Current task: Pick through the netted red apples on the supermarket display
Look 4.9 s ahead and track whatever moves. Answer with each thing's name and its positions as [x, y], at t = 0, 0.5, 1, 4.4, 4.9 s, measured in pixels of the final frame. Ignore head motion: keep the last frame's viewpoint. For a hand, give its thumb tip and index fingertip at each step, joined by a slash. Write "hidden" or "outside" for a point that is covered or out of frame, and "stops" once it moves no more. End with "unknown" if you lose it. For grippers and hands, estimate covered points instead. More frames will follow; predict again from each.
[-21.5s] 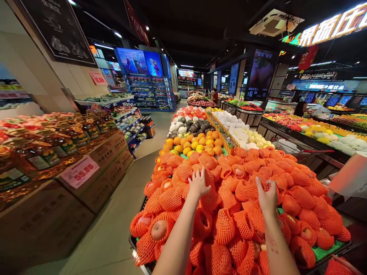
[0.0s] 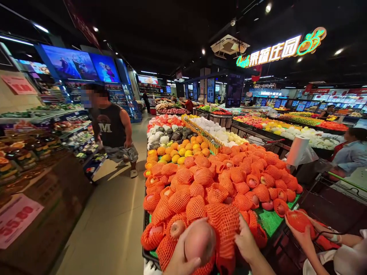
large red apple: [200, 242] [199, 246] [199, 250] [215, 237] [204, 244]
orange foam net sleeve: [224, 227] [226, 228] [228, 232] [215, 233] [206, 242]
right hand: [227, 232]/[220, 219] [245, 219]/[247, 214] [234, 225]/[236, 223] unknown

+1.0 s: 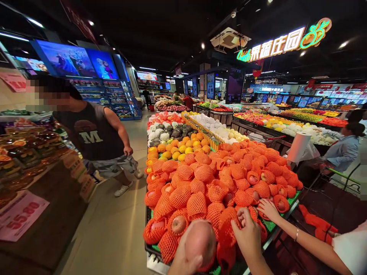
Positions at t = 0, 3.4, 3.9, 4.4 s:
large red apple: [200, 243] [215, 230] [205, 238] [201, 237]
orange foam net sleeve: [229, 226] [216, 227] [207, 236] [203, 235]
left hand: [201, 255]/[206, 221] [205, 233]/[203, 235] unknown

